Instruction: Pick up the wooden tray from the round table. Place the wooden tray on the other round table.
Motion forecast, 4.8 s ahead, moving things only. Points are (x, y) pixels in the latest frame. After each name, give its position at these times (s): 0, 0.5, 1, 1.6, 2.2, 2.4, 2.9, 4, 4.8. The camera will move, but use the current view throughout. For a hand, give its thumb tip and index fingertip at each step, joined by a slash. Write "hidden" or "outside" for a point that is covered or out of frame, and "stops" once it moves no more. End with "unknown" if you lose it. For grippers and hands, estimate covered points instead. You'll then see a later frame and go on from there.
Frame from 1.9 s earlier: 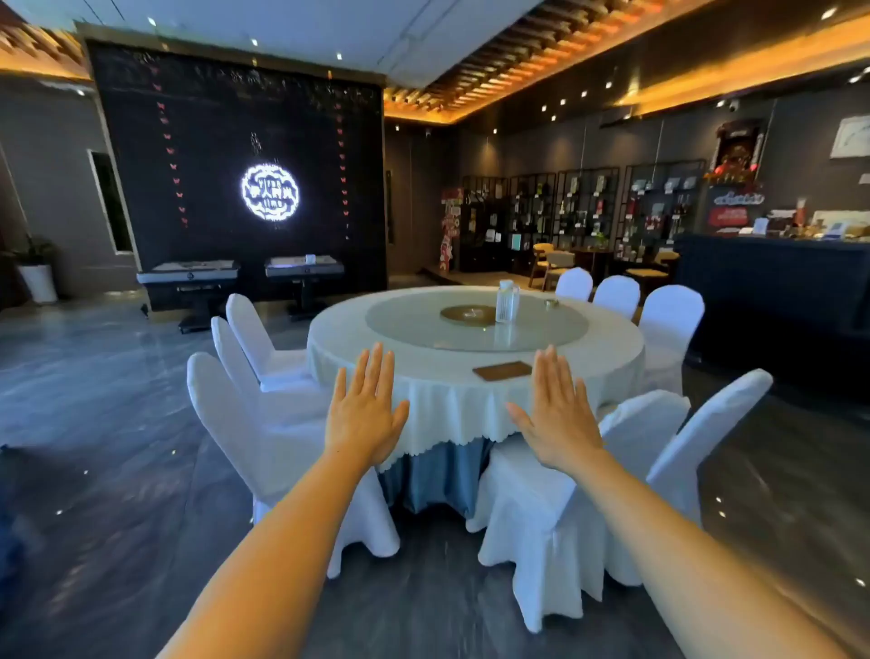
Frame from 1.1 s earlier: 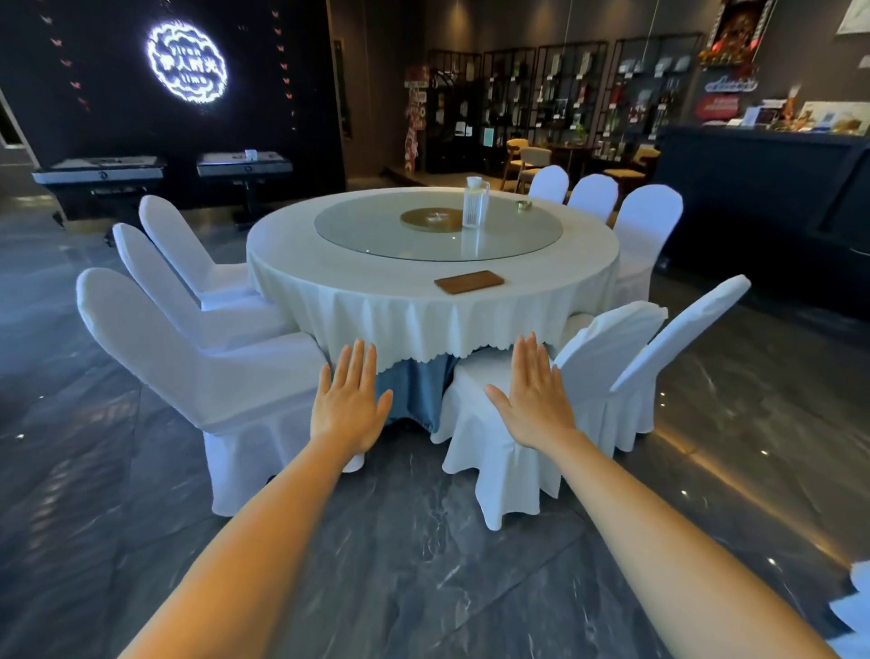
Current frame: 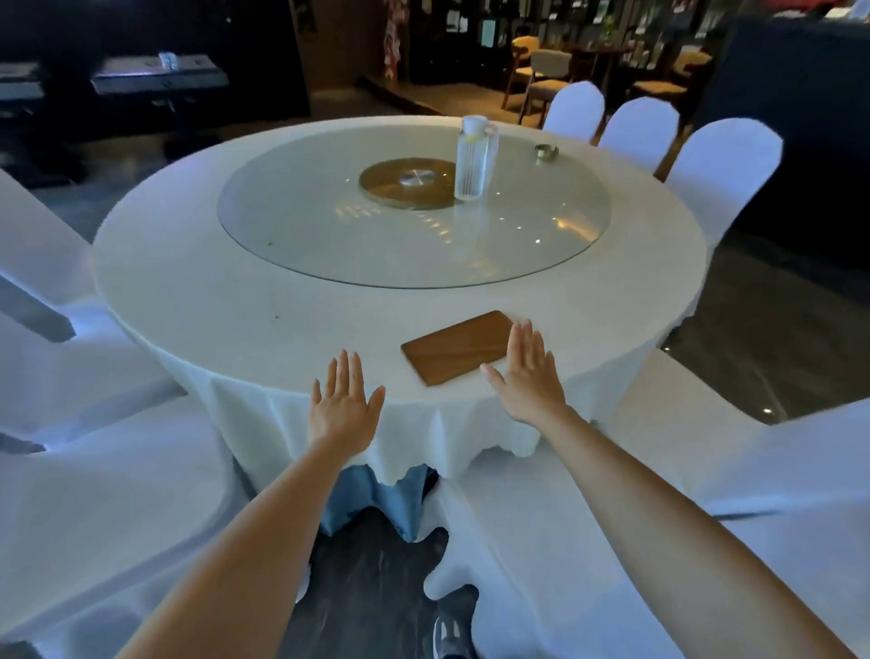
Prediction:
light brown wooden tray: (459, 348) (459, 348) (464, 345) (450, 356) (282, 330) (174, 358) outside outside outside
left hand: (379, 386)/(351, 351) (421, 345)/(400, 349) (425, 347)/(407, 362) (408, 348)/(387, 363) (214, 338)/(184, 366) (74, 382)/(34, 424) outside unknown
right hand: (486, 363)/(517, 323) (501, 320)/(520, 304) (503, 321)/(518, 325) (494, 330)/(512, 338) (331, 286)/(353, 291) (233, 298)/(261, 299) outside outside outside

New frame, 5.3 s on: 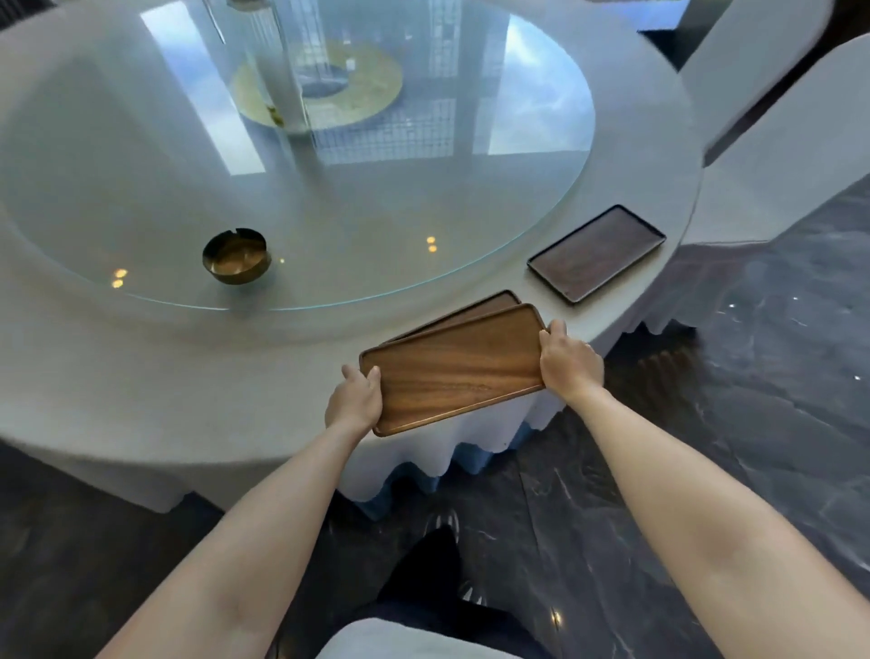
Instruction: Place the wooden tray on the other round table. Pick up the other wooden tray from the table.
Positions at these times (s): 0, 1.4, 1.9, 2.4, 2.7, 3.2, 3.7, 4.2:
light brown wooden tray: (455, 368) (458, 345) (471, 342) stops
dark brown wooden tray: (597, 253) (597, 253) (597, 253) (597, 253) (591, 251) (589, 249) (526, 254) (466, 328)
left hand: (372, 366)/(354, 377) (375, 351)/(370, 368) (442, 277)/(428, 289) (552, 257)/(530, 274) (554, 269)/(529, 294) (552, 262)/(525, 287) (480, 271)/(453, 297) (410, 351)/(385, 376)
right hand: (548, 329)/(553, 338) (522, 301)/(527, 307) (549, 258)/(558, 261) (638, 214)/(641, 217) (639, 218)/(643, 225) (639, 220)/(644, 233) (584, 223)/(593, 237) (532, 291)/(542, 307)

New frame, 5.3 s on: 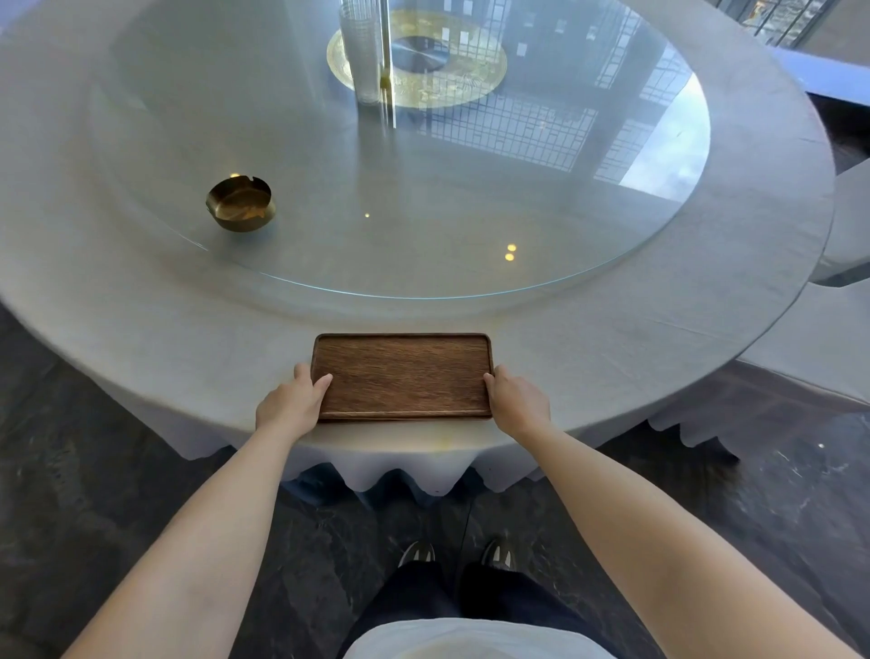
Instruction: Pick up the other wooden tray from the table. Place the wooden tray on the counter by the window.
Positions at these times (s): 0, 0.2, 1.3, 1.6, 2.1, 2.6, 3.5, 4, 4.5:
light brown wooden tray: hidden hidden (423, 407) (522, 394) outside outside outside outside outside
dark brown wooden tray: (402, 375) (403, 374) (429, 364) (540, 352) outside outside outside outside outside
brown wooden tray: hidden hidden hidden (519, 397) outside outside outside outside outside
left hand: (324, 371)/(303, 383) (324, 369)/(301, 381) (387, 353)/(343, 373) (499, 327)/(453, 339) outside/(838, 369) outside outside outside outside
right hand: (490, 370)/(497, 383) (489, 372)/(498, 384) (497, 371)/(510, 392) (618, 381)/(622, 405) outside outside outside outside outside

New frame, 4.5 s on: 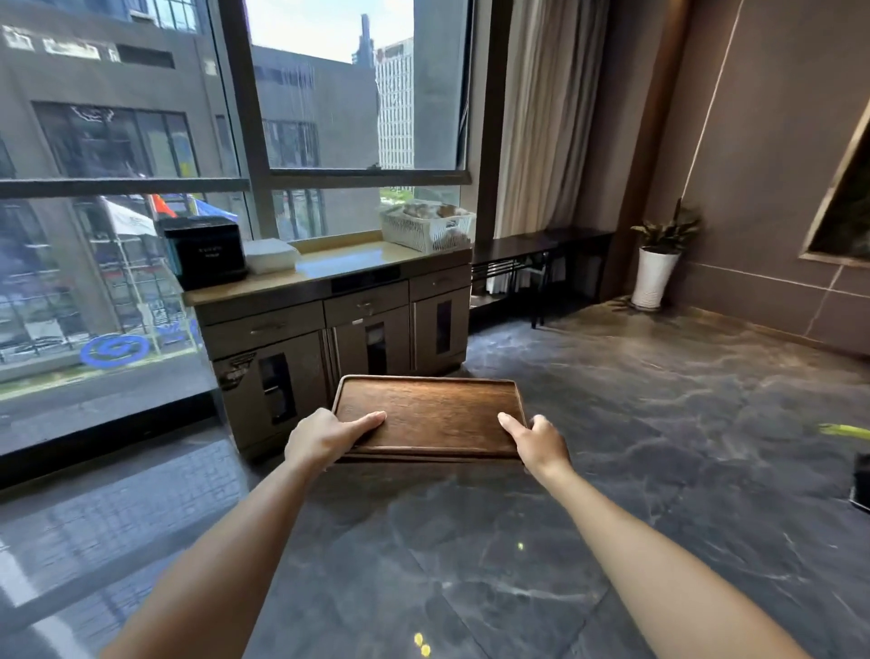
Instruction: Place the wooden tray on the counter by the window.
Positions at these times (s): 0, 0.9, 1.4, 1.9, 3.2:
light brown wooden tray: (427, 457) (427, 301) (399, 263) (377, 247) (335, 253)
dark brown wooden tray: (428, 414) (423, 285) (395, 252) (372, 238) (330, 247)
brown wooden tray: (427, 461) (427, 303) (399, 264) (378, 248) hidden
left hand: (384, 407)/(348, 439) (407, 279)/(388, 297) (383, 247)/(369, 261) (363, 235)/(353, 248) (320, 245)/(312, 253)
right hand: (499, 410)/(518, 437) (449, 279)/(456, 290) (415, 247)/(421, 256) (387, 233)/(392, 240) (345, 242)/(350, 249)

